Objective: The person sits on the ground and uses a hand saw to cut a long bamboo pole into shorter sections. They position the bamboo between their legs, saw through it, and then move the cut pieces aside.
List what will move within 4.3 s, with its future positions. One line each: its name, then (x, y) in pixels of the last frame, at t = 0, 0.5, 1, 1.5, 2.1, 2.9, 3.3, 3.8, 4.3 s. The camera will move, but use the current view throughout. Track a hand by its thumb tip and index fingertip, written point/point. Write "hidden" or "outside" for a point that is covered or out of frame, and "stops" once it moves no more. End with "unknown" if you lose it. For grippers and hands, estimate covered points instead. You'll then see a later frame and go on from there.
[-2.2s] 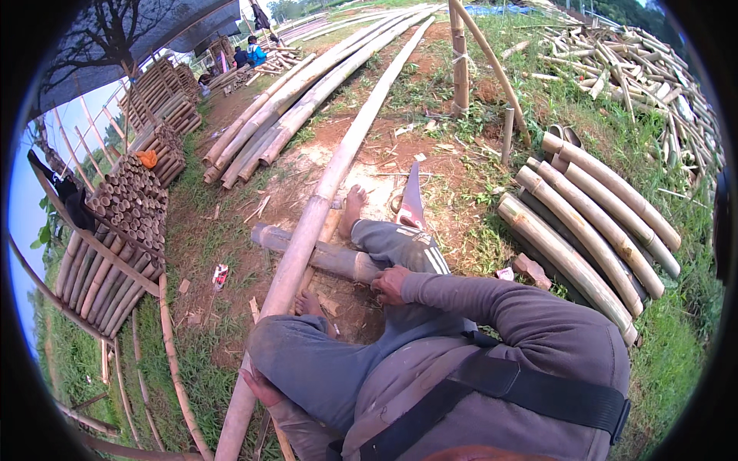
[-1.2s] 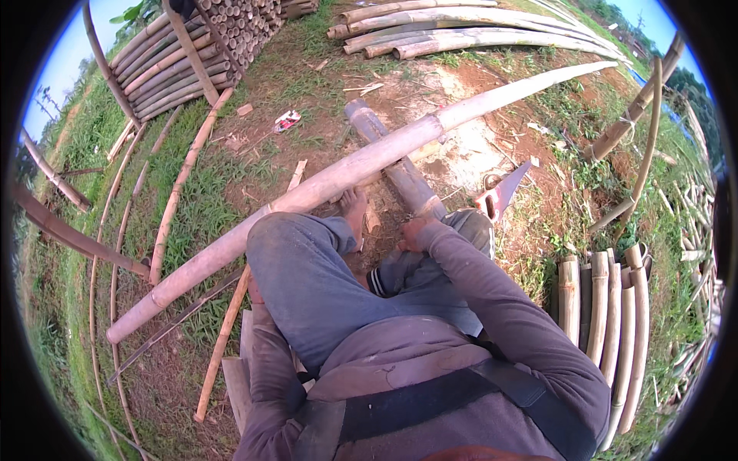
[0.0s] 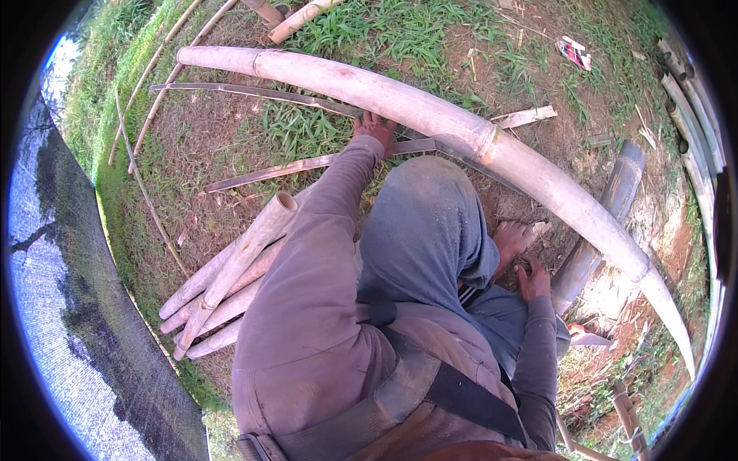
long thick bamboo pole: (496, 148) (496, 148) (620, 238) (617, 249) (564, 192) (565, 178) stops
thin bamboo measuring strip: (340, 108) (285, 144) (516, 209) (512, 243) (519, 247) (271, 111) (263, 104) (369, 99) (410, 108)
left hand: (389, 133)/(387, 111) (371, 132)/(382, 123) (523, 172)/(528, 125) (543, 212)/(560, 180) (423, 138)/(447, 100) (373, 122)/(358, 93) (336, 111)/(324, 86) (317, 100)/(310, 76) (353, 94)/(343, 69)
right hand: (517, 268)/(523, 256) (516, 228)/(531, 205) (519, 221)/(530, 213) (498, 256)/(512, 241) (511, 248)/(522, 240) (536, 207)/(549, 184) (502, 187)/(509, 162) (474, 159)/(485, 139) (497, 157)/(511, 137)

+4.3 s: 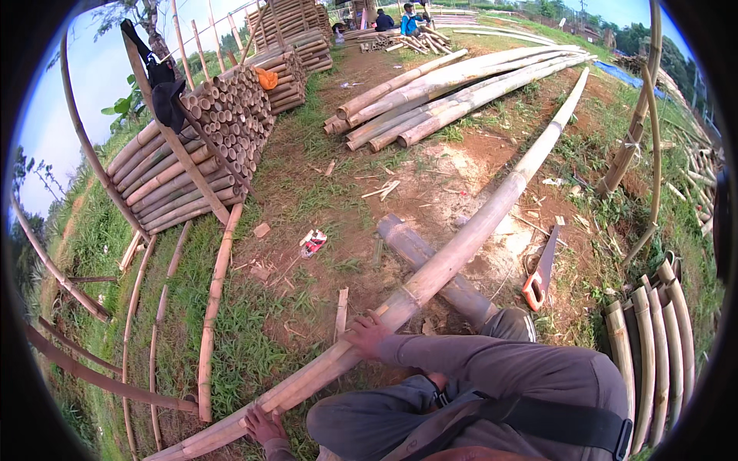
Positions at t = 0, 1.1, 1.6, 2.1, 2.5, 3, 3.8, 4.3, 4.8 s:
thin bamboo measuring strip: (294, 394) (279, 450) stops
left hand: (276, 413)/(256, 406) (431, 394)/(413, 374) (431, 392)/(416, 373) (425, 396)/(410, 376) (424, 395)/(410, 375) (423, 395)/(409, 376) (426, 394)/(412, 374) (413, 355)/(407, 344) unknown
right hand: (355, 353)/(346, 337) (483, 319)/(487, 307) (504, 138)/(510, 111) (449, 347)/(444, 334) (446, 354)/(443, 345) (443, 345)/(437, 336) (448, 352)/(442, 338) (447, 345)/(446, 338) unknown

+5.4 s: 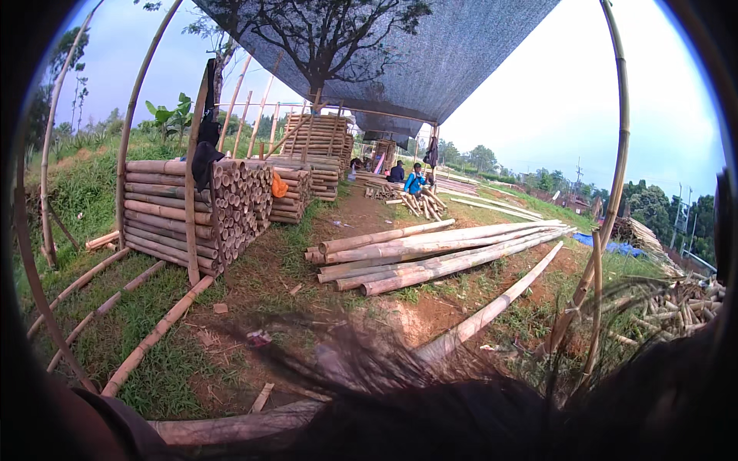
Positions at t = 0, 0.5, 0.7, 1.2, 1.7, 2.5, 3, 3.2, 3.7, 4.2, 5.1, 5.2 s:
left hand: (434, 455)/(441, 426) (417, 452)/(421, 420) outside/(276, 453) outside outside outside outside/(287, 450) outside/(293, 458) outside outside outside/(297, 458) outside/(294, 458)
right hand: (553, 313)/(566, 282) (548, 305)/(561, 275) (545, 321)/(562, 287) outside/(344, 456) outside/(344, 456) outside/(333, 456) (328, 460)/(332, 456) (329, 460)/(333, 456) (327, 460)/(330, 455) stops

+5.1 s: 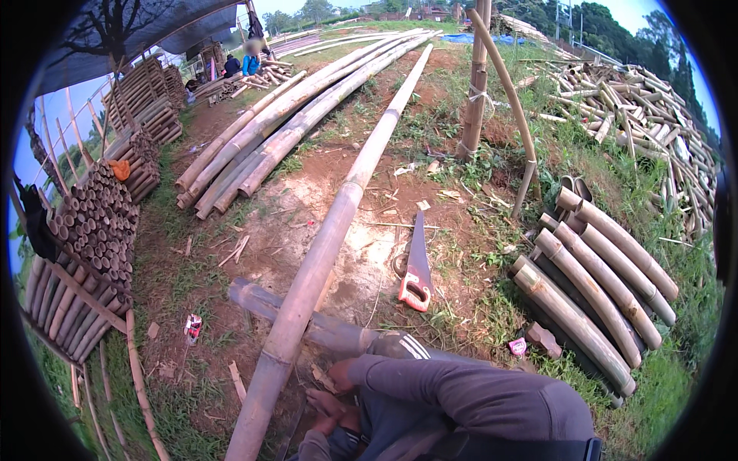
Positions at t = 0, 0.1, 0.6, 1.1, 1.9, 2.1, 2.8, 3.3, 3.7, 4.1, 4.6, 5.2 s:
thin bamboo measuring strip: (288, 437) (288, 437) (288, 437) outside outside outside outside outside outside outside outside outside
left hand: (345, 408)/(320, 398) (343, 409)/(318, 399) (340, 408)/(313, 404) (306, 424)/(289, 415) (307, 418)/(299, 411) (314, 411)/(310, 413) (294, 414)/(285, 409) outside outside outside outside outside
right hand: (339, 391)/(338, 383) (338, 390)/(337, 383) (339, 390)/(338, 383) (342, 392)/(341, 381) (318, 408)/(290, 395) (323, 398)/(305, 389) (297, 409)/(278, 403) (278, 417)/(259, 411) (275, 416)/(256, 410) (274, 417)/(256, 411) (272, 414)/(254, 408) (265, 410)/(250, 404)

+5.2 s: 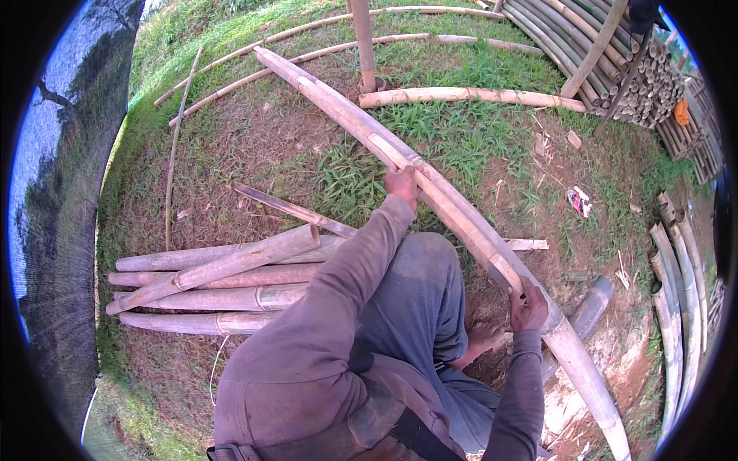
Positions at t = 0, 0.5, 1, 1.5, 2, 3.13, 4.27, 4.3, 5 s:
thin bamboo measuring strip: (397, 159) (403, 159) (416, 178) (440, 205) (448, 205) (432, 189) (429, 182) stops
hand saw with orange handle: (533, 447) (533, 447) (533, 447) (533, 447) (533, 447) (511, 408) (457, 381) stops
left hand: (410, 165)/(408, 161) (414, 161)/(411, 159) (487, 233)/(498, 221) (487, 257)/(499, 250) (483, 246)/(496, 240) (493, 249)/(495, 249) (501, 248)/(502, 248) stops
right hand: (510, 291)/(522, 276) (514, 285)/(525, 271) (508, 281)/(519, 271) (535, 310)/(551, 301) (480, 424)/(481, 428) outside/(472, 452) (427, 433)/(418, 423) stops

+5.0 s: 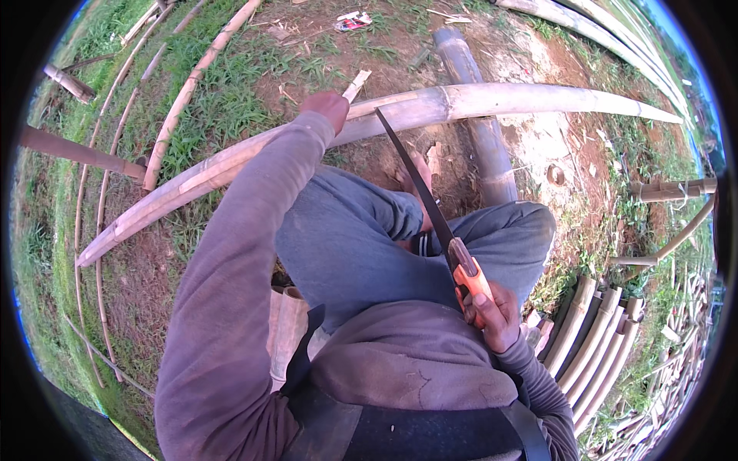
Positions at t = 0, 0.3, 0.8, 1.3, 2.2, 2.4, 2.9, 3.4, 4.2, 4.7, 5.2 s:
long thick bamboo pole: (441, 104) (441, 104) (441, 104) (435, 107) (467, 114) (491, 107) (491, 103) (496, 104) stops
thin bamboo measuring strip: (236, 160) (236, 164) (214, 187) (254, 171) stops
hand saw with orange handle: (441, 229) (442, 233) (532, 234) (535, 151) (567, 130) (559, 131) (505, 124) (496, 131) (493, 137) (490, 122) (478, 98)
left hand: (330, 116)/(332, 114) (332, 113)/(333, 112) (311, 139)/(311, 129) (312, 161)/(299, 116) (354, 153)/(356, 119) (389, 141)/(388, 108) (437, 106)/(416, 86) (454, 98)/(426, 92) (458, 101)/(430, 95) (456, 102)/(427, 95) (438, 118)/(418, 87)
right hand: (478, 293)/(463, 297) (474, 291)/(462, 295) (546, 313)/(526, 308) (527, 210)/(533, 205) (552, 176)/(548, 176) (540, 178)/(543, 172) (511, 179)/(520, 160) (505, 181)/(514, 163) (513, 187)/(518, 172) (507, 171)/(513, 156) (491, 148)/(498, 138)

